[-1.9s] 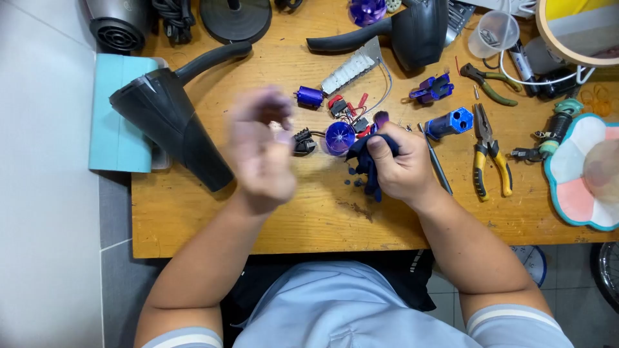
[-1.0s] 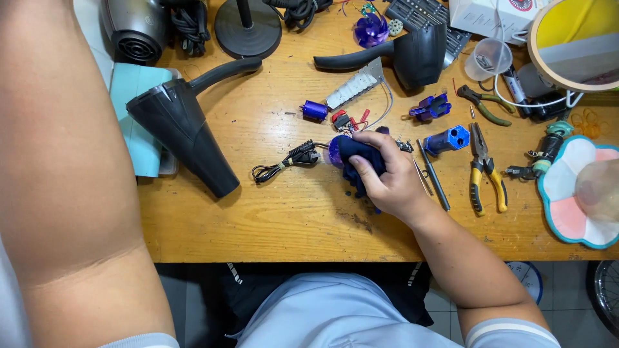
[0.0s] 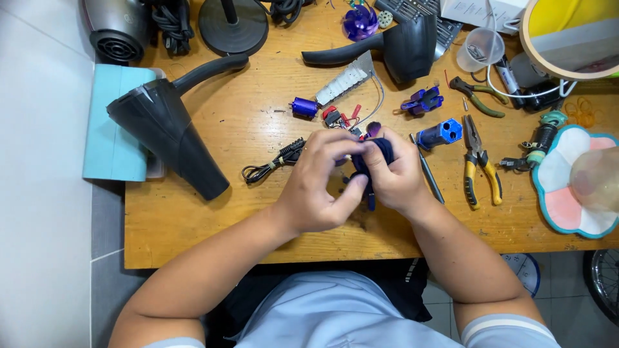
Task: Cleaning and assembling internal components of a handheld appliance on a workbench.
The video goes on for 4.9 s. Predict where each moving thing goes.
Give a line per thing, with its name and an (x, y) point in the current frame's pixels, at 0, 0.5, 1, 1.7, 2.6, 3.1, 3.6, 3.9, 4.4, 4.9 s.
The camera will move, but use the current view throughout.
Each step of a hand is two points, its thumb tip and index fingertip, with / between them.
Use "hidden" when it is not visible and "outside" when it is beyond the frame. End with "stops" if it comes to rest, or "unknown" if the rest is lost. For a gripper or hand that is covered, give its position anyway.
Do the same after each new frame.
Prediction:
dark blue cloth: (371, 162) (360, 162) (358, 166) (357, 165) (359, 157) (360, 157) (358, 160) stops
left hand: (363, 177)/(361, 147) (336, 162)/(339, 148) (339, 161)/(344, 159) (339, 160)/(338, 152) (338, 164)/(339, 169) (340, 161)/(343, 164) (340, 162)/(334, 167) (338, 162)/(332, 167) (339, 166)/(332, 171) (339, 159)/(331, 167)
right hand: (364, 136)/(371, 158) (367, 135)/(356, 149) (365, 142)/(362, 163) (359, 148)/(359, 163) (356, 148)/(358, 154) (351, 150)/(357, 156) (354, 156)/(368, 160) (352, 158)/(359, 159) (355, 166)/(358, 164) (355, 156)/(362, 157)

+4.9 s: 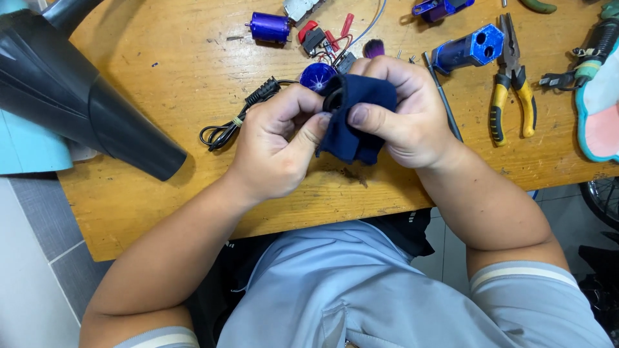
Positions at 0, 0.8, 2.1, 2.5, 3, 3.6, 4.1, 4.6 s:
dark blue cloth: (354, 116) (342, 90) (332, 117) (320, 127) (373, 99) (356, 90) (349, 87) (348, 82)
small black spoked round grille: (335, 102) (318, 86) (322, 77) (321, 87) (326, 96) hidden hidden hidden
left hand: (329, 115)/(318, 127) (317, 106)/(322, 50) (307, 102)/(323, 53) (306, 108)/(324, 58) (312, 111)/(328, 61) (325, 109)/(335, 98) (329, 113)/(331, 103) (326, 108)/(329, 100)
right hand: (352, 111)/(363, 108) (323, 119)/(323, 75) (331, 172)/(332, 108) (336, 141)/(328, 113) (411, 88)/(407, 53) (347, 100)/(355, 93) (347, 103)/(350, 88) (352, 91)/(350, 88)

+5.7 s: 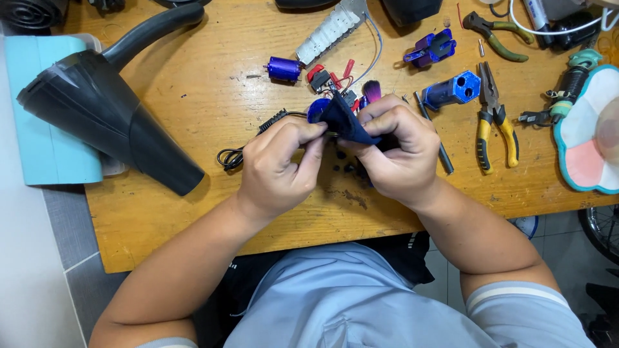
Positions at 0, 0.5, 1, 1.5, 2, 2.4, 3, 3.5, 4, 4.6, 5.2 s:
dark blue cloth: (343, 120) (354, 119) (356, 116) (322, 124) (321, 107) (351, 148) (371, 187) stops
small black spoked round grille: hidden (332, 136) (340, 138) (330, 126) (319, 114) (311, 105) (323, 121) (338, 130) (343, 119) (416, 238) (403, 237)
black hair dryer housing with handle: (106, 116) (106, 116) (106, 116) (106, 116) (106, 116) (106, 116) (106, 116) (106, 116) (98, 131) (335, 196) (344, 198)
left hand: (318, 132)/(323, 134) (330, 139)/(331, 126) (334, 140)/(332, 136) (315, 119)/(323, 128) (311, 129)/(330, 121) (300, 106)/(310, 104) (317, 127)/(328, 116) (182, 145)/(92, 130) (178, 168)/(96, 157) (301, 170)/(277, 147) (320, 173)/(311, 141)
right hand: (342, 127)/(359, 135) (347, 125)/(360, 135) (350, 125)/(359, 129) (353, 136)/(336, 115) (345, 150)/(330, 135) (382, 168)/(356, 161) (334, 138)/(356, 118) (336, 138)/(343, 133) (353, 127)/(347, 122) (412, 268)/(419, 255) (415, 263)/(410, 250)

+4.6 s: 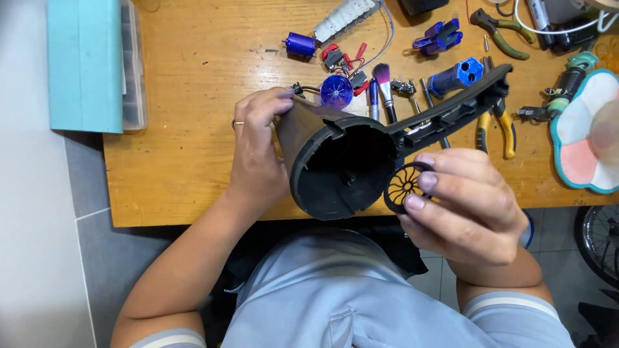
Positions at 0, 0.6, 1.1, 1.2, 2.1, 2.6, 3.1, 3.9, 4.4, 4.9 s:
small black spoked round grille: (410, 189) (399, 187) (392, 194) (386, 192) (369, 188) (343, 199) (339, 190) (403, 125) (342, 124) (370, 173)
black hair dryer housing with handle: (339, 159) (346, 165) (358, 176) (356, 173) (356, 180) (344, 190) (339, 185) (250, 149) (226, 74) (338, 171)
left hand: (309, 132)/(289, 106) (326, 138)/(320, 107) (333, 144)/(327, 110) (337, 144)/(328, 109) (299, 120)/(319, 102) (306, 125)/(325, 98) (305, 119)/(322, 116) (190, 95)/(208, 77) (149, 82)/(160, 76) (266, 122)/(279, 114)
right hand: (405, 216)/(412, 204) (408, 211)/(404, 199) (406, 198)/(409, 200) (399, 206)/(397, 194) (382, 232)/(372, 202) (370, 243)/(349, 213) (365, 232)/(344, 203) (407, 126)/(416, 112) (347, 125)/(340, 109) (387, 176)/(387, 163)

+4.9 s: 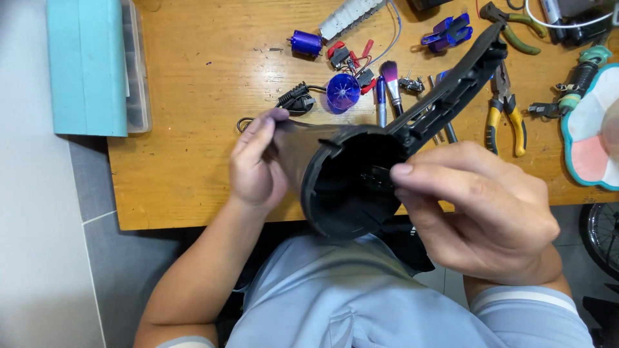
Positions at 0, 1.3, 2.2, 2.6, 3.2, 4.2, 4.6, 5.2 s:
black hair dryer housing with handle: (343, 171) (360, 181) (354, 168) (357, 171) (367, 162) (366, 165) (368, 165) (370, 171)
left hand: (270, 123)/(282, 114) (307, 124)/(323, 109) (299, 127)/(310, 112) (299, 127)/(313, 113) (304, 145)/(316, 116) (307, 153)/(317, 140) (309, 156)/(318, 149) (309, 155)/(324, 150)
right hand: (397, 181)/(398, 169) (396, 223)/(406, 206) (391, 210)/(401, 190) (392, 211)/(405, 193) (405, 204)/(418, 186) (402, 205)/(416, 185) (403, 206)/(418, 189) (403, 215)/(422, 199)

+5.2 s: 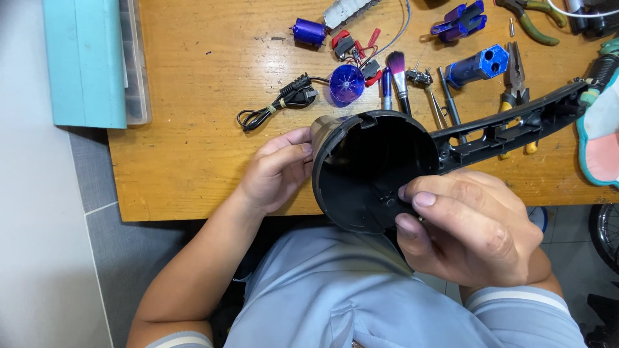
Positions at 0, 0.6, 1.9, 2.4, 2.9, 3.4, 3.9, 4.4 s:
black hair dryer housing with handle: (372, 168) (384, 174) (378, 178) (386, 164) (260, 109) (204, 25) (207, 27) (248, 12)
left hand: (311, 150)/(327, 144) (312, 158)/(327, 150) (311, 152)/(324, 130) (303, 176)/(285, 120) (290, 157)/(247, 86) (251, 84)/(223, 42) (254, 84)/(220, 44) (251, 84)/(218, 35)
right hand: (405, 217)/(426, 200) (422, 226)/(447, 213) (406, 233)/(431, 222) (411, 225)/(444, 208) (320, 183)/(315, 152) (351, 116)/(356, 88) (350, 108)/(350, 86) (348, 109)/(348, 88)

